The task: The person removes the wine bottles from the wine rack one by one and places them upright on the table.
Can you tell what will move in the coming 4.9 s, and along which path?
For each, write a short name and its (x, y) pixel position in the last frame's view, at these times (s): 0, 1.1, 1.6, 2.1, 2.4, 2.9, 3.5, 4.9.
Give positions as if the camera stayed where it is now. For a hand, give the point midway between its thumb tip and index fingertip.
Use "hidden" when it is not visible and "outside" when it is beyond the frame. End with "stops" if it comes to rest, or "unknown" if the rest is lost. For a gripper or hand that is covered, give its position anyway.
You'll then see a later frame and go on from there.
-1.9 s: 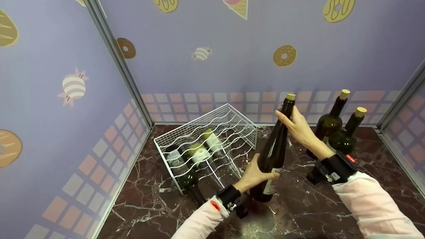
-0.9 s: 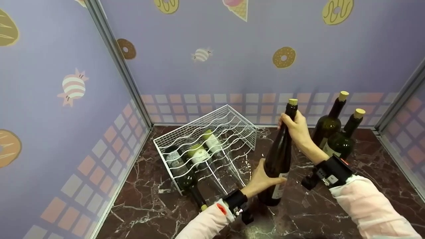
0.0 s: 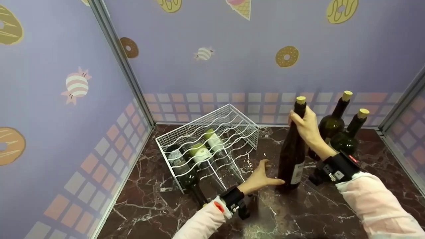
tall brown wine bottle: (293, 149) (303, 130) (305, 127) stops
left hand: (274, 168) (269, 177) (268, 178) (270, 177) (268, 175) (267, 168) (224, 137) (166, 154)
right hand: (289, 110) (304, 98) (307, 95) (307, 94) (312, 88) (289, 87) (256, 134) (236, 165)

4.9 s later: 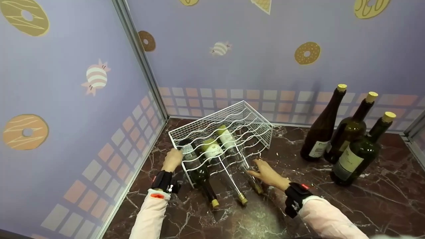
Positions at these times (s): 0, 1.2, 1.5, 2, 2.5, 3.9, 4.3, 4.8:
clear wine bottle with plain white and green label: (236, 151) (235, 151) (238, 151) (247, 151) (261, 159) (280, 165) (282, 164) (285, 163)
left hand: (178, 148) (175, 151) (175, 150) (176, 151) (176, 150) (177, 150) (183, 136) (243, 145)
right hand: (248, 163) (247, 168) (250, 167) (264, 168) (281, 173) (316, 167) (316, 163) (316, 160)

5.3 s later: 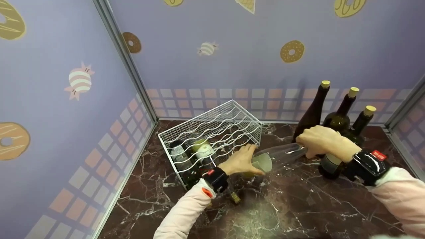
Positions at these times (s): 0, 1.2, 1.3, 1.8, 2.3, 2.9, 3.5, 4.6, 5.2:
clear wine bottle with plain white and green label: (276, 157) (275, 155) (275, 154) (274, 148) (274, 144) (277, 144) (279, 147) (309, 148) (317, 147)
left hand: (258, 159) (261, 161) (261, 160) (259, 158) (263, 157) (271, 159) (276, 161) (261, 154) (259, 155)
right hand: (306, 148) (291, 148) (285, 142) (290, 96) (297, 99) (279, 112) (278, 114) (308, 117) (317, 117)

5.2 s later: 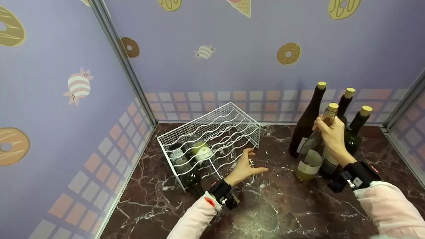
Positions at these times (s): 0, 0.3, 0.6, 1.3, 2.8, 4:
left hand: (258, 157) (257, 157) (257, 157) (258, 156) (213, 134) (165, 155)
right hand: (314, 117) (317, 117) (317, 116) (315, 116) (247, 144) (229, 178)

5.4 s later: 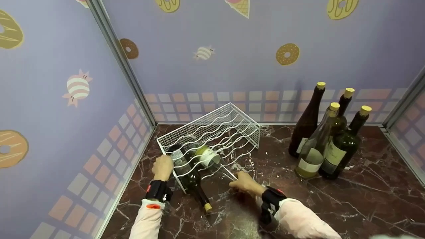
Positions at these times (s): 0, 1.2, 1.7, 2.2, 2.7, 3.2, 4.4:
clear wine bottle with crested white and green label: (218, 165) (245, 171) (260, 162) (264, 159) (263, 159) (265, 157) (265, 156)
left hand: (165, 157) (165, 158) (165, 157) (162, 154) (189, 137) (233, 137) (256, 156)
right hand: (231, 181) (272, 178) (289, 160) (299, 152) (296, 150) (297, 148) (293, 148)

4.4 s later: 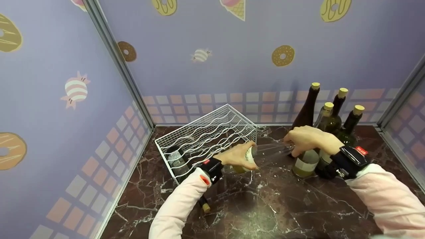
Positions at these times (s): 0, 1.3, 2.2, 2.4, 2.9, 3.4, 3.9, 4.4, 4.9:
clear wine bottle with crested white and green label: (262, 156) (266, 155) (265, 146) (266, 146) (269, 149) (275, 150) (283, 155) (301, 160) (321, 167)
left hand: (254, 156) (256, 160) (258, 154) (259, 156) (264, 157) (270, 159) (273, 157) (265, 150) (262, 149)
right hand: (289, 147) (274, 130) (277, 113) (274, 114) (271, 115) (275, 118) (283, 122) (304, 127) (327, 133)

